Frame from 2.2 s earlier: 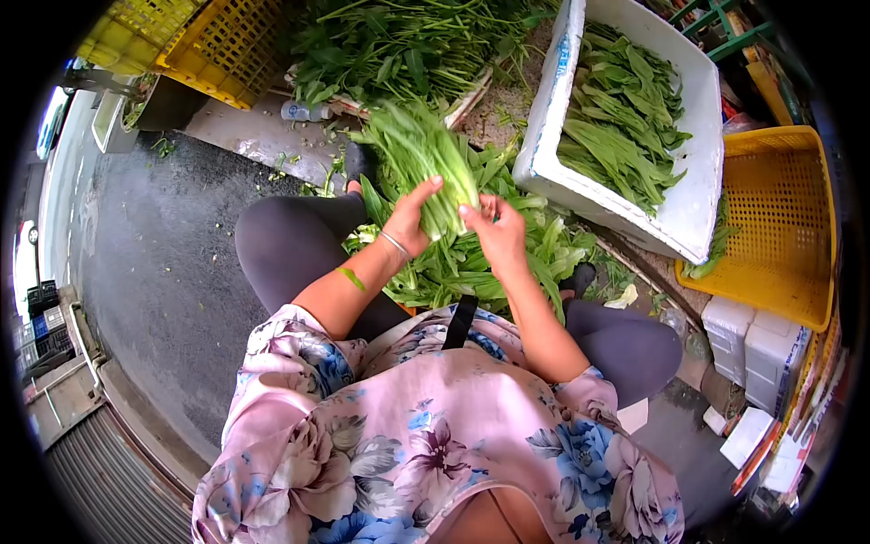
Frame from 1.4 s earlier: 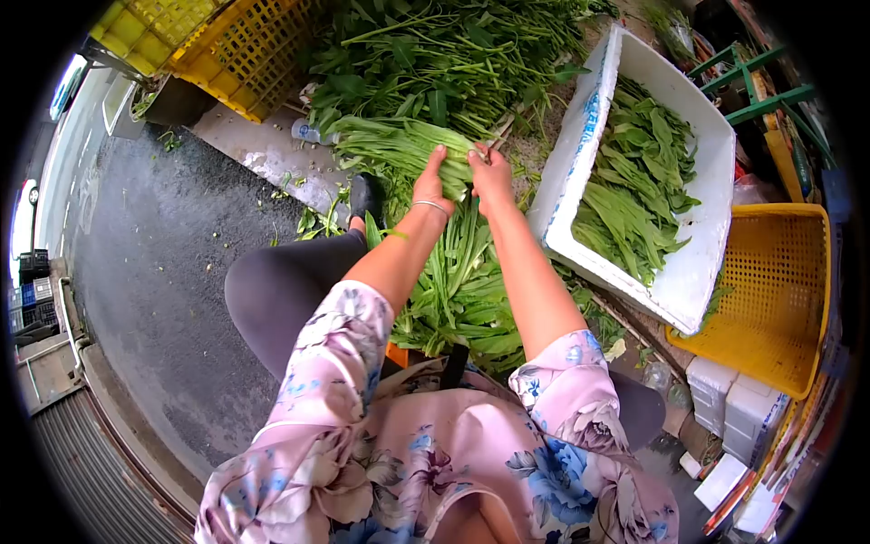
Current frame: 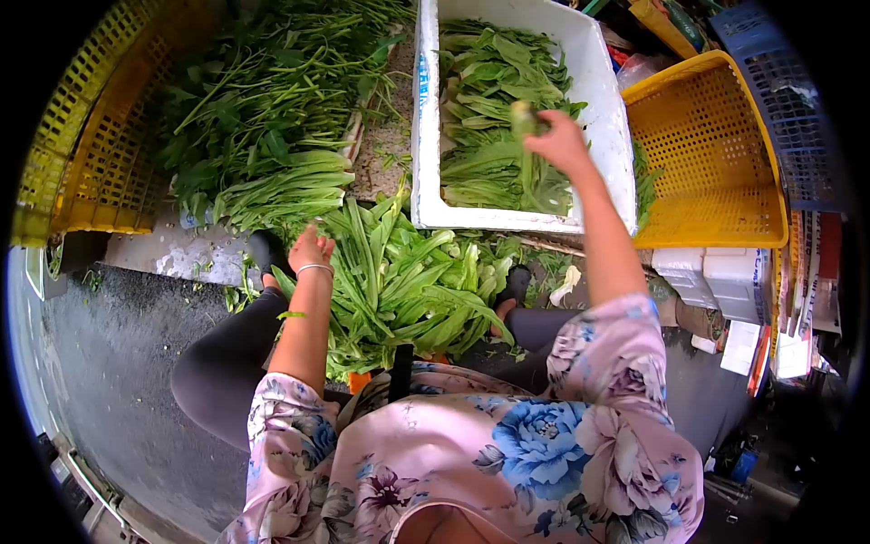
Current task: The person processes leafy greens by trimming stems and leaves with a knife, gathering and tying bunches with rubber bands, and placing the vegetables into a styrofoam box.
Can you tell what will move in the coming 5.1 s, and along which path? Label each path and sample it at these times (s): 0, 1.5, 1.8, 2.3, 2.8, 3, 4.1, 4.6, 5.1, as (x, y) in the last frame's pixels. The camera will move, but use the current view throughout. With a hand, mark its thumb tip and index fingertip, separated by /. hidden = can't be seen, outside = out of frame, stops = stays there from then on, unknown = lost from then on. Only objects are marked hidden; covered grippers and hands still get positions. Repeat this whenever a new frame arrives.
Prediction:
small knife with green handle: hidden (453, 308) (454, 305) (459, 297) (459, 283) (458, 275) (434, 299) (448, 296) (452, 294)
head of long-leaf lettuce: (536, 152) (397, 323) (406, 308) (401, 319) (404, 304) (341, 296) (339, 299) (349, 292) (347, 300)
left hand: (310, 224)/(311, 233) (400, 352)/(400, 304) (421, 329)/(404, 285) (385, 295)/(379, 299) (404, 324)/(400, 298) (374, 307)/(386, 293) (391, 312)/(375, 296) (386, 319)/(382, 304) (393, 327)/(358, 295)
right hand: (526, 136)/(537, 116) (448, 294)/(430, 294) (434, 305)/(431, 299) (443, 300)/(432, 288) (450, 289)/(449, 276) (439, 286)/(443, 275) (419, 310)/(420, 297) (427, 296)/(424, 294) (452, 303)/(463, 299)

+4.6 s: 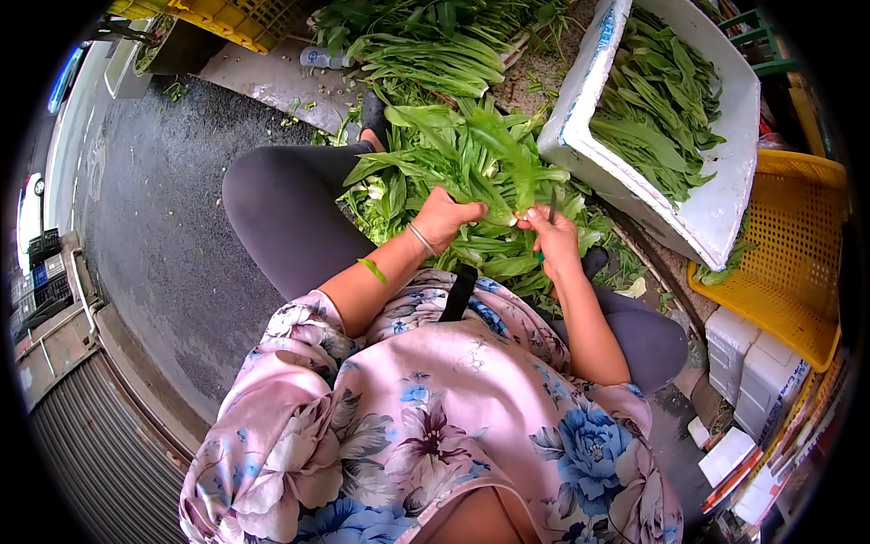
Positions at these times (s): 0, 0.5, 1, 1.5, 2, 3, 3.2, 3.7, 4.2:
small knife with green handle: (548, 222) (545, 229) (564, 192) (566, 193) (628, 209) (579, 179) (570, 174) hidden hidden
head of long-leaf lettuce: (462, 166) (455, 174) (464, 189) (472, 190) (417, 159) (473, 194) (479, 198) (432, 65) (435, 67)
left hand: (488, 206)/(491, 191) (485, 221)/(465, 177) (480, 241)/(470, 202) (459, 236)/(487, 215) (422, 184)/(439, 159) (474, 247)/(474, 224) (468, 243)/(471, 228) (441, 72)/(429, 82) (440, 77)/(430, 88)
right hand: (531, 211)/(526, 209) (541, 236)/(551, 240) (546, 187)/(540, 188) (547, 176)/(547, 178) (632, 181)/(624, 184) (543, 187)/(530, 179) (567, 182)/(571, 170) (570, 216)/(582, 186) (659, 109)/(663, 97)

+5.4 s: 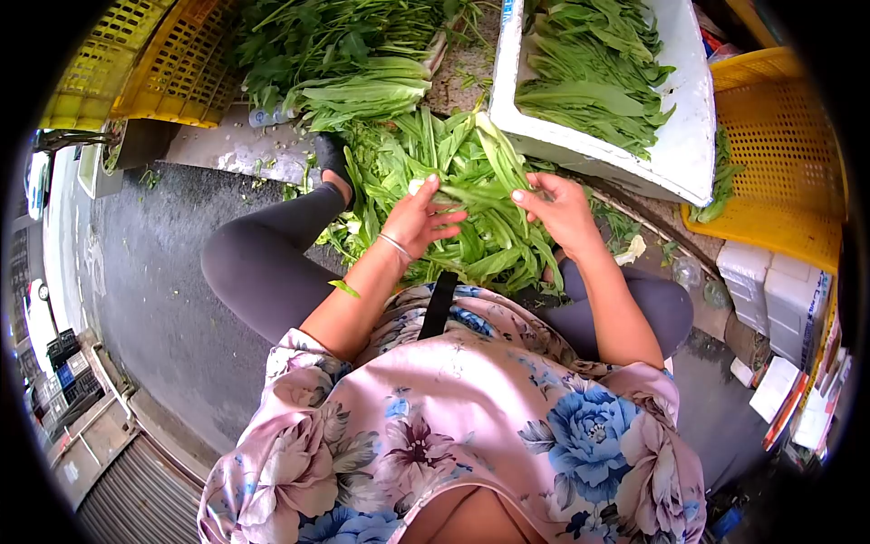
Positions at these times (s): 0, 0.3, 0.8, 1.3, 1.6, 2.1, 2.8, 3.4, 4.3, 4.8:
small knife with green handle: hidden (504, 209) (498, 191) (520, 196) (519, 200) (515, 209) (518, 198) (601, 94) (758, 105) (547, 202)
small thin lettuce head: (503, 160) (466, 187) (469, 212) (460, 233) (466, 244) (472, 248) (470, 247) hidden hidden hidden
large head of long-leaf lettuce: hidden hidden hidden hidden hidden hidden (582, 106) (582, 106) (710, 70) (492, 193)
left hand: (435, 178)/(447, 190) (450, 179)/(448, 175) (473, 207)/(481, 199) (465, 200)/(477, 201) (478, 209)/(475, 214) (480, 210)/(480, 211) (471, 205)/(476, 197) (427, 262)/(436, 235) (443, 215)/(446, 191) (505, 247)/(490, 146)
right hand: (514, 196)/(515, 182) (492, 217)/(496, 198) (486, 199)/(480, 173) (491, 192)/(489, 199) (492, 198)/(494, 206) (497, 199)/(496, 205) (503, 197)/(496, 192) (599, 102)/(592, 95) (734, 84)/(742, 72) (503, 221)/(519, 171)

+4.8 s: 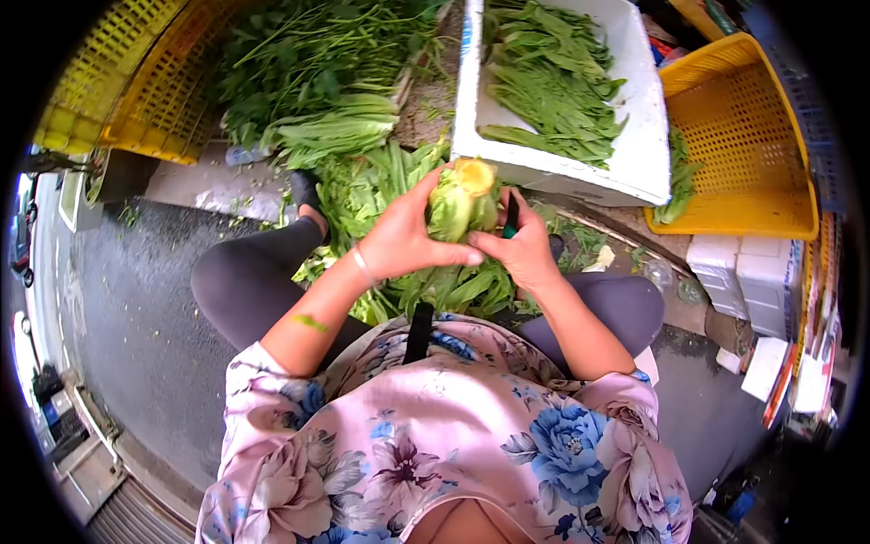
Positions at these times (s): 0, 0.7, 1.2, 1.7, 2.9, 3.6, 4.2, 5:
small knife with green handle: (511, 215) (467, 226) (478, 224) (493, 243) hidden (455, 208) (482, 233) (445, 246)
large head of long-leaf lettuce: (461, 211) (441, 224) (440, 233) (443, 232) (425, 245) (419, 247) (386, 239) (372, 241)
left hand: (476, 256)/(456, 168) (449, 244)/(434, 202) (443, 258)/(444, 220) (444, 250)/(444, 205) (414, 220)/(409, 214) (407, 272)/(395, 259) (403, 243)/(417, 235) (397, 239)/(404, 241)
right hand: (473, 236)/(483, 190) (462, 231)/(475, 192) (474, 223)/(469, 203) (484, 217)/(478, 227) (479, 231)/(479, 212) (441, 228)/(447, 205) (463, 255)/(465, 233) (439, 254)/(440, 235)

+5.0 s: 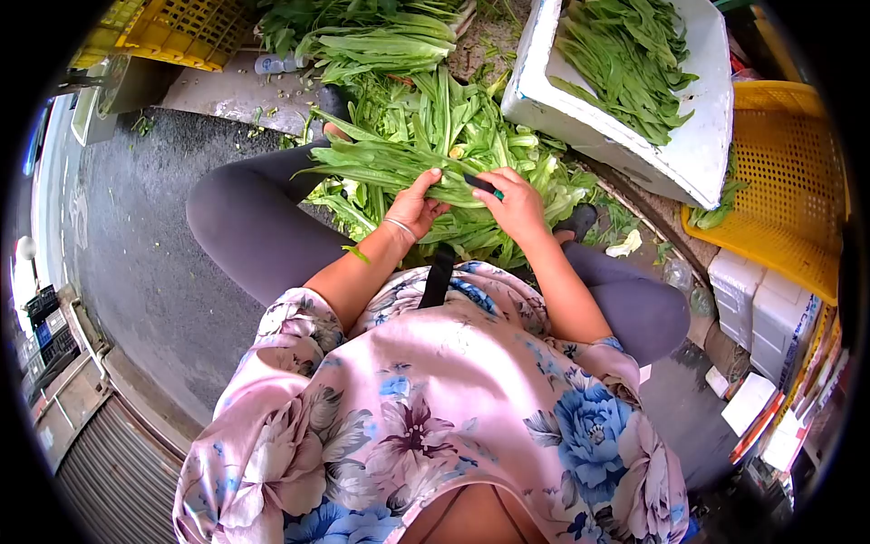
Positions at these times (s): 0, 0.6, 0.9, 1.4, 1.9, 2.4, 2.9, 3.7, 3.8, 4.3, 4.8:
small knife with green handle: (485, 188) (505, 190) (549, 164) (471, 193) (491, 188) (506, 181) (503, 183) (509, 182) (510, 181) (513, 180) (521, 186)
large head of long-leaf lettuce: (405, 167) (409, 167) (412, 168) (399, 155) (412, 156) (432, 163) (431, 154) (416, 158) (417, 158) (422, 161) (415, 157)
left hand: (434, 170)/(440, 174) (425, 190)/(439, 167) (420, 198)/(435, 169) (421, 161)/(447, 153) (437, 187)/(442, 178) (441, 181)/(447, 171) (443, 174)/(436, 171) (441, 173)/(445, 168) (442, 175)/(447, 168) (445, 177)/(452, 175) (450, 192)/(456, 178)
right hand: (478, 195)/(482, 176) (483, 188)/(486, 183) (538, 166)/(544, 164) (450, 210)/(459, 189) (469, 192)/(473, 181) (487, 177)/(490, 170) (486, 193)/(487, 182) (486, 198)/(488, 194) (489, 197)/(488, 194) (498, 185)/(497, 191) (507, 188)/(505, 196)

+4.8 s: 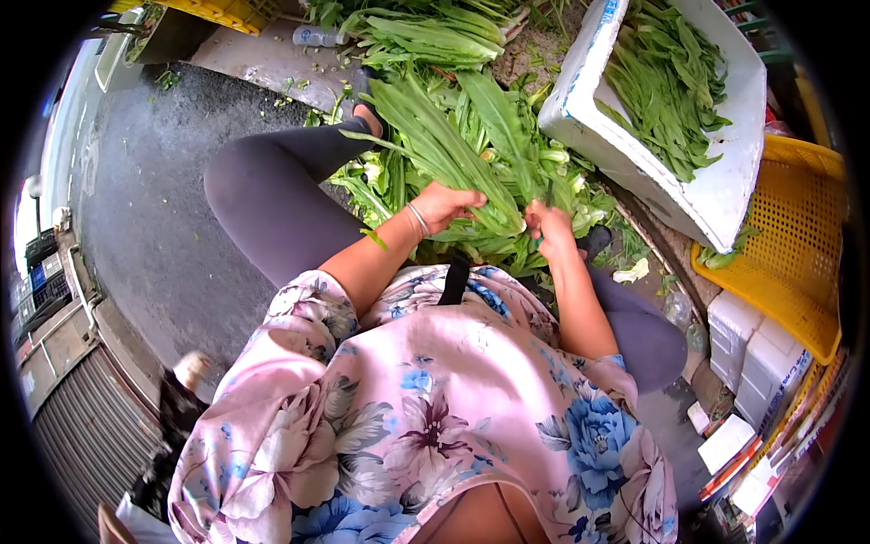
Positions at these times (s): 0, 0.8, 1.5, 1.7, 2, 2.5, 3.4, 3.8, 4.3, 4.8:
small knife with green handle: (546, 200) (700, 259) (757, 255) (678, 133) (706, 139) (789, 167) (552, 133) (556, 155) (557, 199) (574, 124)
large head of long-leaf lettuce: (446, 154) (565, 102) (752, 216) (747, 231) stops
slender head of long-leaf lettuce: hidden (630, 146) (630, 146) (630, 146) (611, 143) (731, 124) (517, 132) (517, 137) (494, 140) (510, 175)
left hand: (480, 196)/(487, 183) (542, 210)/(550, 164) (528, 146)/(533, 131) (541, 87)/(539, 74) (533, 84)/(534, 74) (526, 61)/(525, 56) (527, 141)/(527, 110) (525, 146)/(525, 118) (513, 96)/(519, 98) (550, 122)/(543, 127)
right hand: (533, 200)/(529, 207) (688, 248)/(682, 230) (767, 233)/(762, 223) (670, 135)/(666, 125) (607, 126)/(606, 106) (778, 139)/(778, 128) (557, 139)/(558, 120) (558, 145)/(549, 148) (554, 199)/(567, 193) (563, 127)/(561, 124)

